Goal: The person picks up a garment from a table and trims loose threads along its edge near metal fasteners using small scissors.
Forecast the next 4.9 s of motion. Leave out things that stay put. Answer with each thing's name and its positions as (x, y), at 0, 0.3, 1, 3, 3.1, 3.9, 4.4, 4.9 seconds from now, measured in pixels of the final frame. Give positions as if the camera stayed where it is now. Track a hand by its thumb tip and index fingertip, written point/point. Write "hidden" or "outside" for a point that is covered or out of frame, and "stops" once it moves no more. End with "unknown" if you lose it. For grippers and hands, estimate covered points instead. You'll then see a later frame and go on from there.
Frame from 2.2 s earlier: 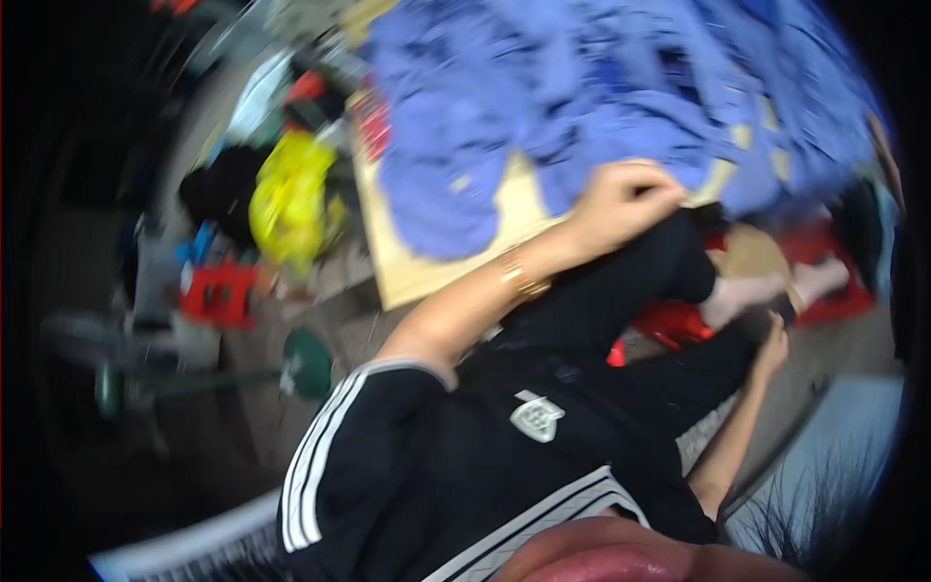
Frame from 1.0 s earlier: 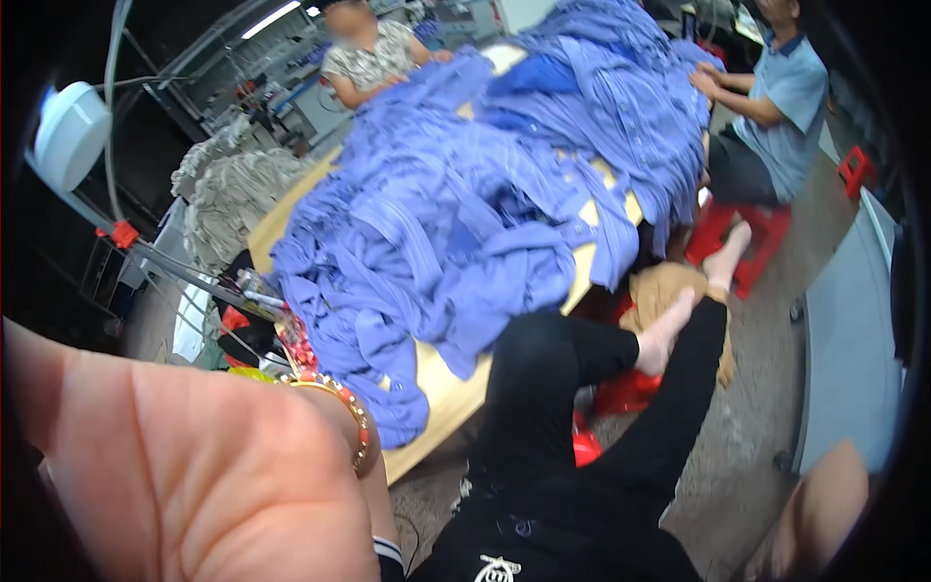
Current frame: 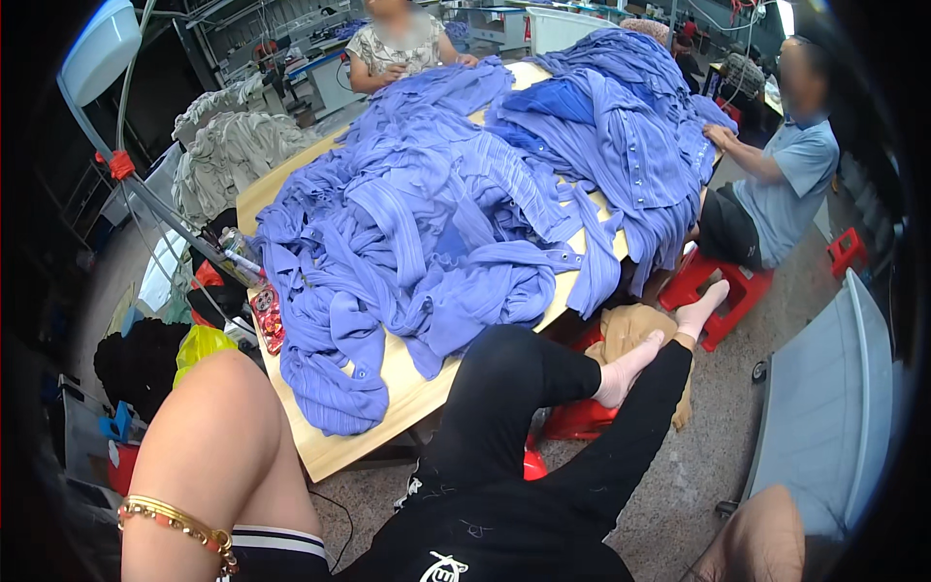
blue ribbed garment with metal hooks: (429, 196) (429, 196) (429, 196) (429, 196) (429, 196) (451, 197) (417, 267) (428, 258)
small black thread snips: hidden hidden hidden (818, 545) (790, 537) (661, 405) (651, 389) (651, 397)
left hand: (616, 453)/(634, 486) (681, 385)/(695, 422) (651, 329)/(677, 369) (112, 455)/(88, 333) (391, 180)/(365, 118) (416, 182)/(423, 176) (438, 387)/(440, 375) (393, 190)/(370, 198)
right hand: (718, 287)/(727, 284) (730, 293)/(745, 293) (678, 272)/(699, 268) (763, 407)/(767, 386) unknown

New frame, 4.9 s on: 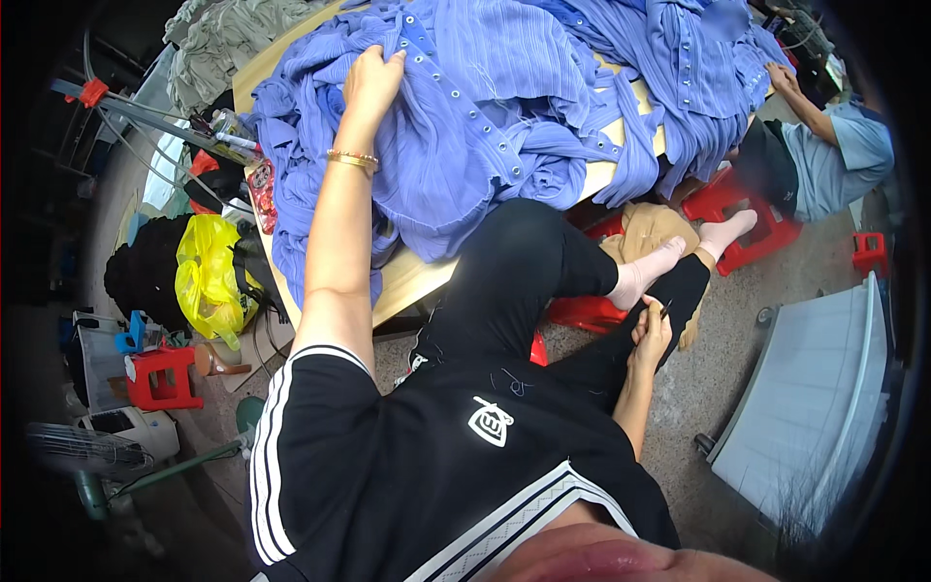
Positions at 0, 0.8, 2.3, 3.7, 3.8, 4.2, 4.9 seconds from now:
blue ribbed garment with metal hooks: (444, 124) (453, 207) (428, 191) (393, 198) (406, 198) (471, 198) (491, 234)
small black thread snips: (663, 310) (660, 297) (599, 290) (648, 255) (666, 270) (632, 287) (592, 302)
left hand: (406, 52)/(379, 61) (384, 151)/(387, 148) (410, 101)/(400, 75) outside unknown
right hand: (656, 301)/(645, 297) (650, 291)/(639, 287) (566, 295)/(563, 293) (632, 259)/(625, 253) (637, 260)/(626, 244) (609, 283)/(590, 269) (557, 304)/(551, 300)

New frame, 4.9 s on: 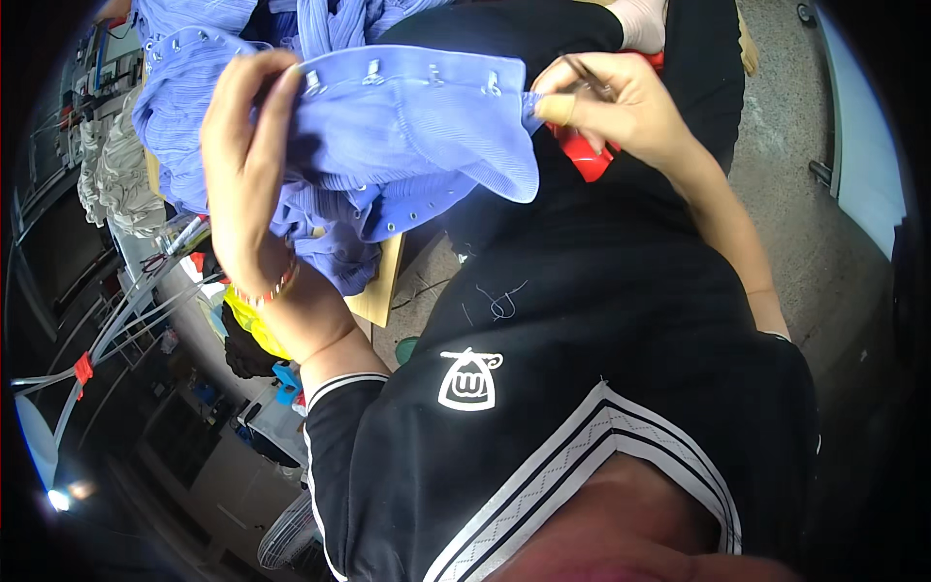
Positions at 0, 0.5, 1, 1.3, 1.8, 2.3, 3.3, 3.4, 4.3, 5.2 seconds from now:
blue ribbed garment with metal hooks: (349, 131) (349, 132) (271, 139) (275, 142) (264, 136) (260, 124) (253, 157) (252, 162) (246, 179) (262, 121)
small black thread snips: (589, 79) (566, 44) (541, 49) (533, 42) (478, 5) outside (387, 69) (372, 76) (488, 43) (595, 13)
left hand: (289, 75)/(292, 69) (293, 106)/(277, 95) (415, 109)/(420, 84) (387, 107)/(381, 88) (362, 111)/(352, 98) (426, 74)/(413, 49) (363, 66)/(367, 57) (361, 69)/(366, 57) (372, 114)/(367, 89) (419, 40)/(422, 8)
right hand: (541, 112)/(531, 111) (511, 66)/(501, 64) (494, 93)/(494, 83) (476, 88)/(483, 73) (442, 56)/(444, 48) (451, 39)/(454, 33) (414, 71)/(384, 36) (405, 70)/(372, 32) (477, 73)/(442, 17) (561, 49)/(555, 24)

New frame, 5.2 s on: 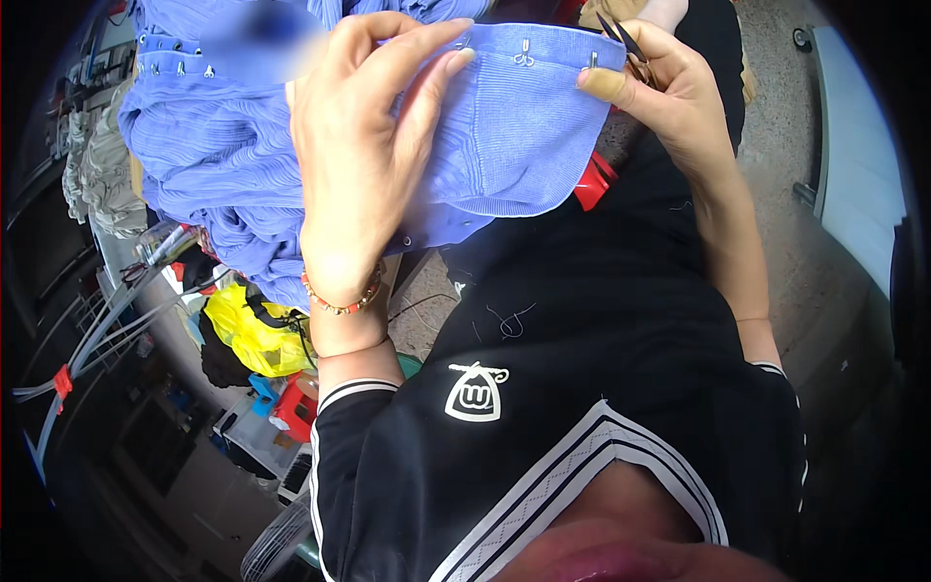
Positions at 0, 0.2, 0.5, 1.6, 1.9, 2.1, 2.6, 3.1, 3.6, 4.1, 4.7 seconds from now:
blue ribbed garment with metal hooks: (276, 138) (279, 135) (279, 132) (290, 149) (294, 144) (297, 147) (300, 151) (312, 162) (301, 175) (304, 173) (301, 183)
small black thread snips: (626, 51) (628, 61) (626, 69) (582, 105) (592, 108) (590, 104) (594, 103) (609, 105) (490, 144) (470, 145) (545, 124)
left hand: (451, 61)/(460, 26) (489, 71)/(499, 37) (489, 69)/(492, 49) (437, 154)/(420, 128) (447, 152)/(461, 125) (464, 155)/(467, 134) (452, 159)/(445, 146) (440, 156)/(421, 149) (429, 148)/(383, 128) (433, 153)/(387, 140) (439, 148)/(431, 136)
right hand: (588, 83)/(582, 56) (585, 92)/(586, 71) (580, 96)/(584, 78) (558, 139)/(548, 135) (568, 141)/(560, 132) (570, 140)/(565, 129) (572, 135)/(566, 125) (578, 127)/(566, 96) (501, 163)/(487, 117) (477, 139)/(492, 126) (509, 153)/(523, 134)

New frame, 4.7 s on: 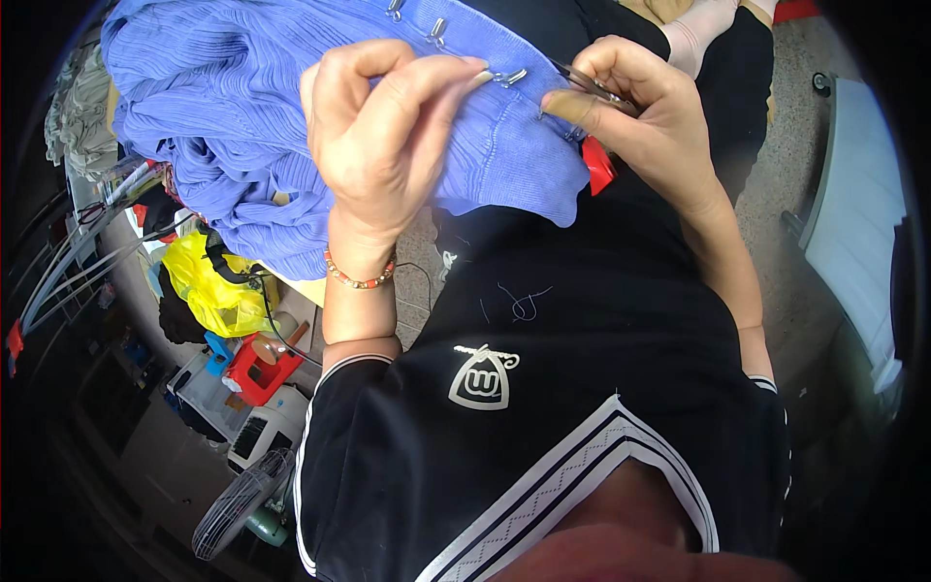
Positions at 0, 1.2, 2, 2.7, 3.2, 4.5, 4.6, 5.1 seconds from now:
blue ribbed garment with metal hooks: (291, 102) (415, 164) (399, 142) (402, 145) (396, 144) (449, 139) (459, 135) (464, 129)
small black thread snips: (594, 87) (610, 82) (610, 85) (508, 53) (475, 50) (678, 120) stops
left hand: (469, 86)/(469, 66) (475, 82)/(472, 69) (408, 101)/(399, 83) (388, 59)/(376, 37) (386, 66)/(371, 39) (499, 71)/(515, 36) (495, 74)/(531, 38) (486, 68)/(538, 48)
right hand: (547, 109)/(566, 93) (568, 101)/(575, 87) (568, 102)/(574, 88) (529, 88)/(489, 28) (510, 72)/(472, 25) (633, 144)/(650, 137) (630, 146)/(646, 139) (626, 152)/(639, 140)

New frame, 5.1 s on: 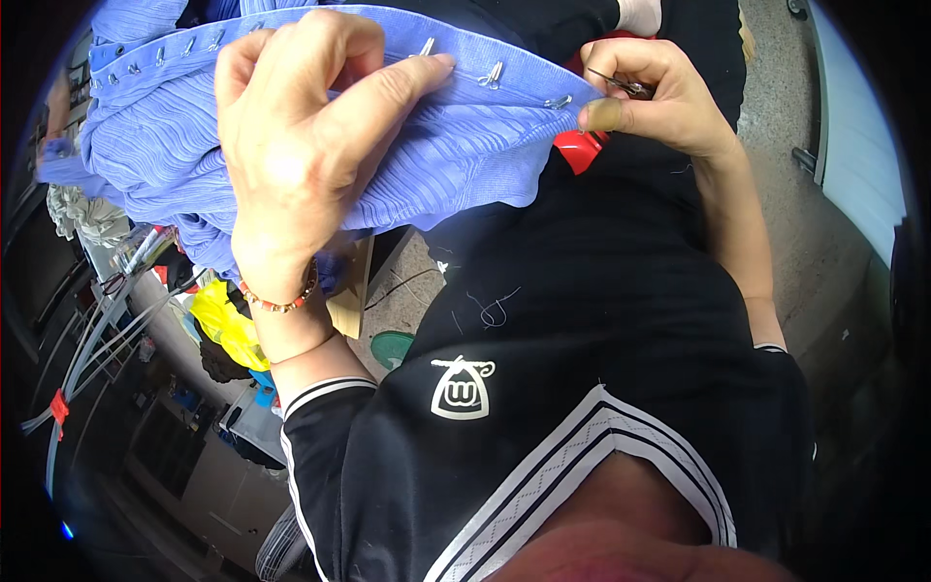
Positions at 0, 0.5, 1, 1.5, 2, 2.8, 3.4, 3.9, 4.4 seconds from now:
blue ribbed garment with metal hooks: (400, 153) (389, 147) (387, 148) (386, 154) (332, 145) (259, 185) (335, 162) (339, 160) (344, 165)
small black thread snips: (623, 84) (592, 71) (463, 60) (437, 63) (532, 32) (542, 71) (559, 65) stops
left hand: (402, 89)/(436, 56) (401, 77)/(390, 68) (361, 61)/(359, 49) (361, 63)/(362, 54) (318, 88)/(303, 68) (346, 49)/(331, 41) (337, 46)/(346, 11) (339, 34)/(335, 8) (306, 69)/(285, 64)
right hand: (580, 127)/(592, 111) (559, 104)/(557, 81) (491, 95)/(444, 21) (463, 75)/(441, 38) (491, 74)/(498, 37) (495, 123)/(507, 96) (513, 102)/(530, 87) (519, 100)/(536, 82) (523, 100)/(532, 80)

